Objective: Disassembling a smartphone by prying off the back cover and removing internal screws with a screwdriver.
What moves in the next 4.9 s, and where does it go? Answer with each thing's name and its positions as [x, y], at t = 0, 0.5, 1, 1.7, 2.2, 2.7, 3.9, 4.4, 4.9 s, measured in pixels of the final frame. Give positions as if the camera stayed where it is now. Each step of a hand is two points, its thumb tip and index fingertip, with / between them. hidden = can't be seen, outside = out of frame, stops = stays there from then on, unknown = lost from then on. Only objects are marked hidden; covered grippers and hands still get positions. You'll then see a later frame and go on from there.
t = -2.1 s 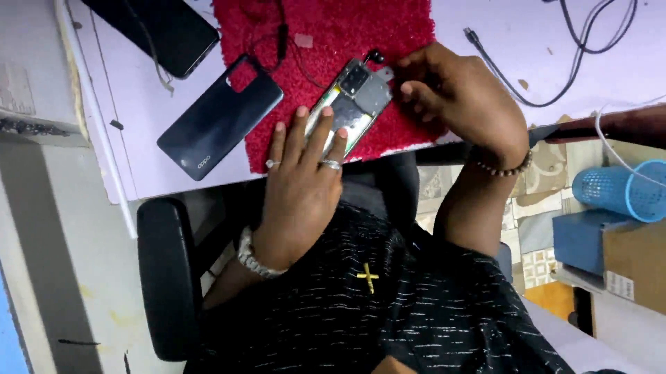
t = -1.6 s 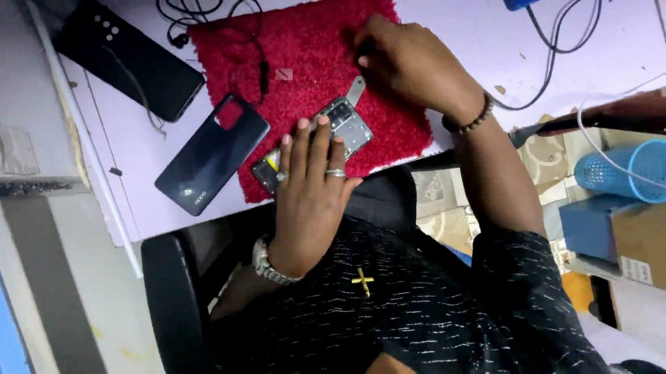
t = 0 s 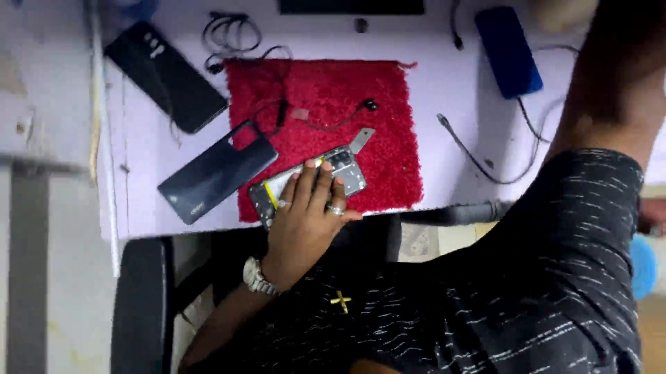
green screwdriver: hidden hidden hidden [416, 163] [402, 172] [411, 180] [406, 183] [418, 173] hidden
left hand: [368, 213]/[340, 178] [367, 208]/[345, 171] [352, 206]/[345, 169] [349, 196]/[343, 169] [348, 195]/[342, 169] [350, 196]/[342, 167] [346, 201]/[341, 167] stops

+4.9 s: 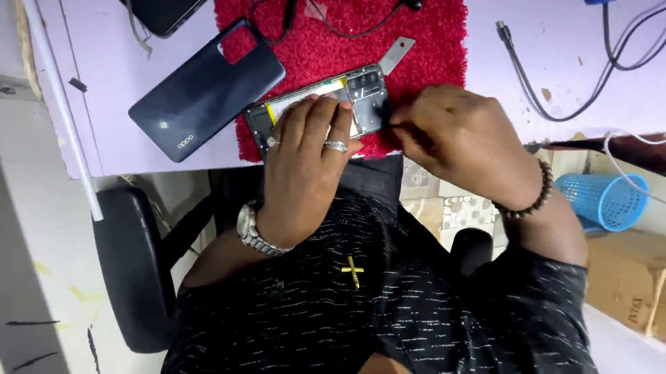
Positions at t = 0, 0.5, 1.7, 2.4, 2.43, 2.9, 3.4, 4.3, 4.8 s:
green screwdriver: hidden hidden hidden [479, 110] [464, 116] [426, 109] [428, 109] [422, 117] [419, 118]
right hand: [394, 130]/[398, 121] [389, 118]/[401, 129] [422, 91]/[417, 83] [483, 123]/[521, 75] [473, 125]/[507, 83] [431, 115]/[457, 81] [428, 117]/[459, 74] [383, 138]/[405, 99] [378, 138]/[399, 103]

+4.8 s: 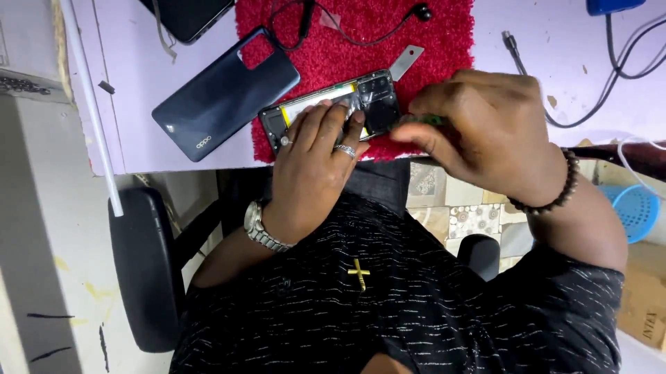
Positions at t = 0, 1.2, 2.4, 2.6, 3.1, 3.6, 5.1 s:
green screwdriver: [432, 121] hidden hidden hidden [461, 80] [466, 105] [407, 83]
right hand: [392, 139]/[412, 107] [443, 117]/[423, 114] [387, 138]/[386, 130] [430, 110]/[415, 107] [443, 95]/[445, 83] [429, 113]/[439, 84] [396, 93]/[401, 52]

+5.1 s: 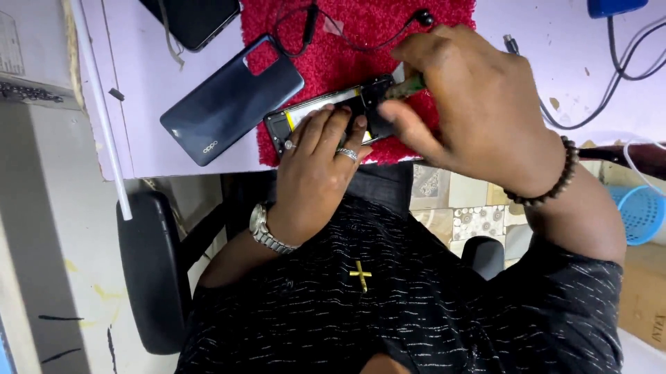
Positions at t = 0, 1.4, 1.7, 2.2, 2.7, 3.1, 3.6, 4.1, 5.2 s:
green screwdriver: [410, 86] [437, 88] [434, 85] [431, 78] [418, 89] [430, 93] [423, 89] [490, 65] hidden
right hand: [400, 96]/[404, 56] [426, 84]/[442, 67] [421, 85]/[440, 63] [408, 90]/[429, 56] [411, 94]/[415, 75] [397, 98]/[414, 80] [411, 97]/[417, 74] [485, 60]/[470, 47] [373, 97]/[389, 103]

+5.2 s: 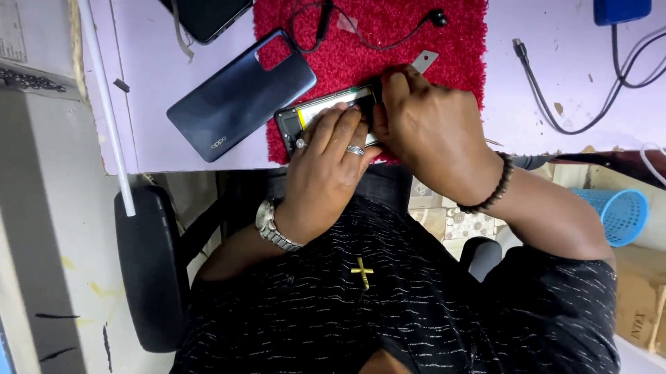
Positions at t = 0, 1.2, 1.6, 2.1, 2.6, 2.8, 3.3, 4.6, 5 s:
green screwdriver: hidden hidden hidden [523, 96] [492, 92] [480, 108] [445, 84] [480, 96] [483, 105]
left hand: [381, 149]/[363, 125] [383, 149]/[364, 126] [382, 147]/[366, 117] [368, 136]/[393, 117] [368, 133]/[390, 115] [366, 138]/[390, 118] [392, 173]/[396, 115] [385, 164]/[373, 120] [385, 164]/[372, 122]
right hand: [383, 95]/[399, 102] [383, 109]/[400, 101] [380, 94]/[394, 63] [529, 99]/[587, 65] [489, 91]/[537, 78] [458, 136]/[525, 107] [458, 92]/[464, 80] [480, 112]/[521, 93] [469, 121]/[527, 98]

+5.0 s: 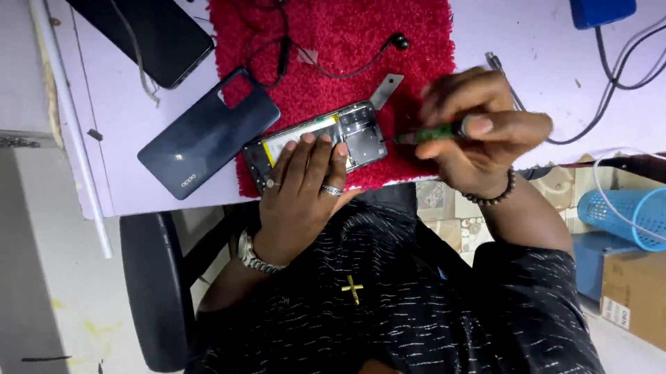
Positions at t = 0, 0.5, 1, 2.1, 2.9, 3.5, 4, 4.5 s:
green screwdriver: [435, 133] [435, 128] [431, 120] hidden hidden [416, 92] [454, 77] [447, 102]
left hand: [365, 189]/[343, 149] [364, 190]/[342, 148] [364, 190]/[343, 147] [363, 188]/[342, 147] [361, 187]/[341, 148] [363, 189]/[343, 148] [362, 189]/[342, 147] [360, 188]/[360, 146]
right hand: [425, 149]/[477, 124] [420, 149]/[476, 114] [414, 130]/[412, 110] [383, 144]/[389, 141] [385, 143]/[386, 132] [417, 108]/[422, 102] [439, 75]/[430, 76] [421, 102]/[496, 85]

